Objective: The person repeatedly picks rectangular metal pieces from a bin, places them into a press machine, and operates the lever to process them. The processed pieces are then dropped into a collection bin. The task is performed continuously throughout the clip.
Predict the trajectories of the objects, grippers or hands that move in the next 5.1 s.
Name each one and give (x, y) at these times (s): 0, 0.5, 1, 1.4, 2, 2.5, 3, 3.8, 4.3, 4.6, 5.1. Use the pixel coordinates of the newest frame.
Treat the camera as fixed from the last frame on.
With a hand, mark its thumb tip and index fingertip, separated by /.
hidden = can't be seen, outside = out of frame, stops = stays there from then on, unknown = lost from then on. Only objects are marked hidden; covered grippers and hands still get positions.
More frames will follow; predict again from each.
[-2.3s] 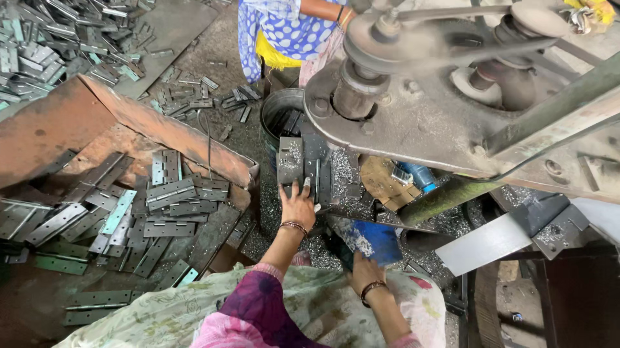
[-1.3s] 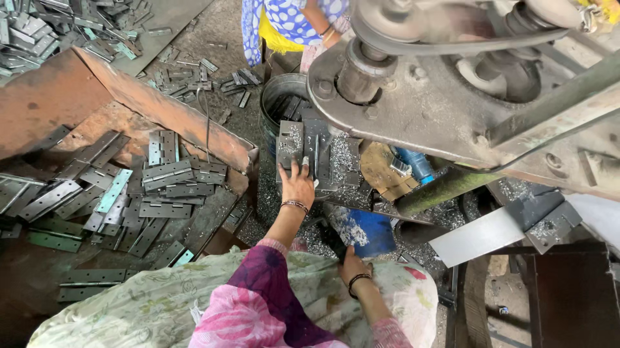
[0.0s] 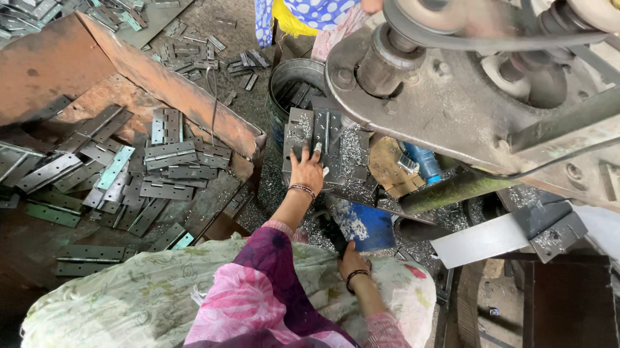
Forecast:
dark press lever handle: (334, 235) (340, 231) (339, 233) (334, 240) (340, 234) (341, 232) (341, 234) (330, 230) (330, 230) (343, 218) (339, 231)
steel hinge with teal patch: (174, 240) (174, 240) (174, 240) (174, 240) (174, 240) (158, 235) (168, 224) (321, 201) (324, 185) (329, 154) (332, 147)
left hand: (319, 172)/(315, 169) (320, 172)/(319, 168) (319, 165)/(316, 160) (319, 158)/(315, 154) (207, 187)/(180, 186) (184, 220)/(177, 217) (176, 204)/(172, 197) (311, 186)/(301, 160) (310, 174)/(301, 160) (318, 191)/(316, 186) (317, 182)/(314, 179)
right hand: (341, 262)/(352, 248) (350, 256)/(358, 243) (344, 256)/(354, 244) (342, 262)/(352, 248) (348, 254)/(362, 245) (345, 252)/(359, 245) (345, 253)/(358, 247) (329, 219)/(329, 210) (334, 206)/(330, 201) (338, 224)/(346, 207) (346, 258)/(350, 247)

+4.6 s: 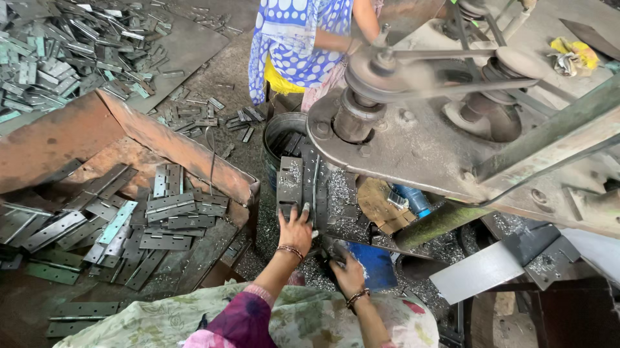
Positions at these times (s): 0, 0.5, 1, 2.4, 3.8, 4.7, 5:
dark press lever handle: (334, 253) (335, 268) (336, 273) (332, 280) (330, 275) (323, 272) (335, 276)
steel hinge with teal patch: (315, 193) (317, 187) (312, 188) (301, 174) (309, 210) (313, 211) (314, 203)
left hand: (309, 229)/(308, 225) (308, 221)/(306, 218) (309, 214)/(304, 214) (305, 192)/(302, 188) (293, 218)/(292, 217) (308, 235)/(305, 226) (308, 226)/(306, 224)
right hand: (332, 260)/(338, 243) (345, 297)/(348, 285) (341, 299)/(353, 286) (340, 306)/(351, 291) (340, 273)/(351, 258) (323, 247)/(323, 230) (345, 298)/(353, 279)

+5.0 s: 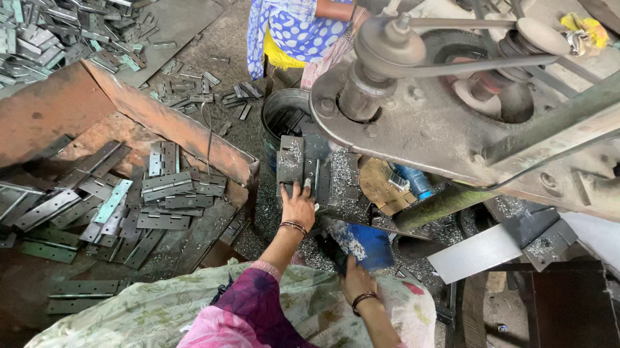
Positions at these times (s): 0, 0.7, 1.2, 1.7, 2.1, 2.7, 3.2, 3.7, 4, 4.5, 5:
steel hinge with teal patch: (317, 181) (314, 166) (316, 163) (317, 158) (318, 146) stops
grey steel hinge: (163, 220) (163, 220) (163, 220) (163, 220) (163, 220) (163, 220) (160, 221) (155, 225) (179, 211) (308, 178) (315, 181)
left hand: (310, 204)/(308, 202) (309, 193)/(306, 187) (312, 197)/(307, 193) (311, 191)/(306, 188) (312, 175)/(307, 172) (220, 198)/(202, 193) (179, 217)/(158, 233) (174, 225)/(163, 230) (196, 214)/(171, 219) (314, 208)/(303, 195) (321, 211)/(313, 205)

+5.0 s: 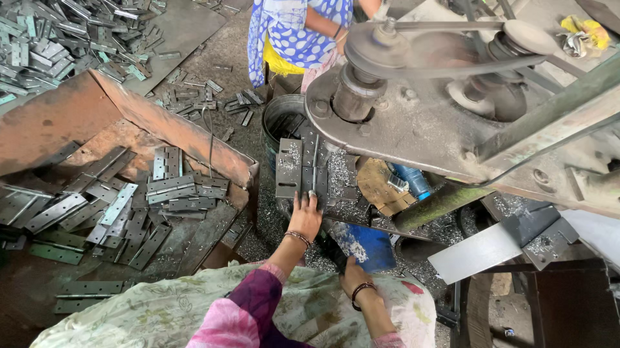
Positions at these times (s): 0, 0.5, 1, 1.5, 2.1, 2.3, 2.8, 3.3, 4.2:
grey steel hinge: (314, 184) (315, 173) (314, 165) (310, 168) (316, 165) (314, 162) (318, 161) (315, 159) (312, 148)
left hand: (321, 213)/(313, 207) (318, 206)/(315, 204) (319, 190)/(316, 189) (319, 195)/(315, 194) (312, 189)/(311, 186) (312, 185)/(310, 184) (313, 190)/(307, 186) (316, 189)/(309, 185) (312, 179)/(308, 175)

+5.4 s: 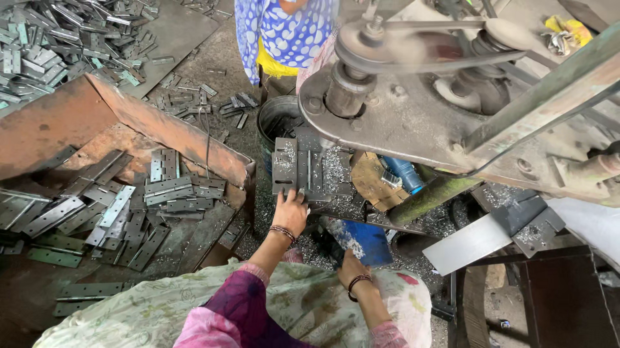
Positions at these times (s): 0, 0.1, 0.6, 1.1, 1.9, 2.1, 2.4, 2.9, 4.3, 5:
grey steel hinge: (309, 171) (312, 170) (312, 190) (331, 191) (315, 179) (314, 174) (314, 175) (316, 166) (315, 144) (314, 146)
left hand: (304, 213)/(303, 206) (307, 205)/(305, 192) (304, 217)/(304, 209) (308, 190)/(309, 189) (311, 202)/(308, 198) (310, 199)/(307, 197) (310, 198)/(306, 196) (312, 194)/(307, 193) (311, 174)/(308, 168) (187, 226)/(175, 227)
right hand: (341, 269)/(350, 256) (341, 270)/(350, 257) (342, 269)/(351, 254) (347, 203)/(349, 199) (339, 267)/(349, 255) (341, 277)/(349, 264) (342, 272)/(347, 263) (343, 277)/(348, 263) (343, 274)/(348, 263) (350, 261)/(361, 252)

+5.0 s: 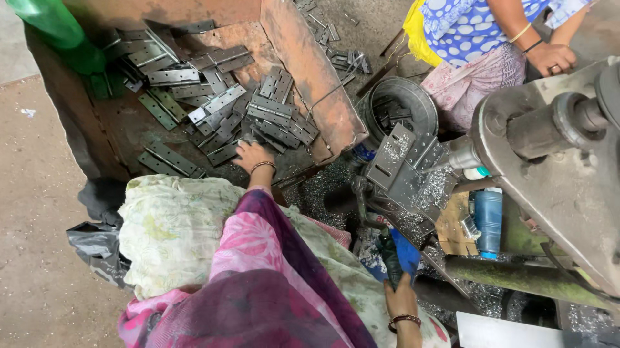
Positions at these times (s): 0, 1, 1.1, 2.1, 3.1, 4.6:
dark grey steel hinge: (225, 153) (240, 137) (238, 132) (417, 200) (428, 189) (432, 165)
left hand: (262, 151)/(252, 146) (246, 138)/(244, 135) (242, 139)/(240, 136) (402, 188)/(403, 176) (401, 206)/(398, 199) (411, 175)/(406, 170)
right hand: (387, 280)/(401, 279) (385, 285)/(399, 278) (385, 284)/(399, 278) (393, 289)/(403, 282) (378, 289)/(386, 283) (378, 288)/(391, 283)

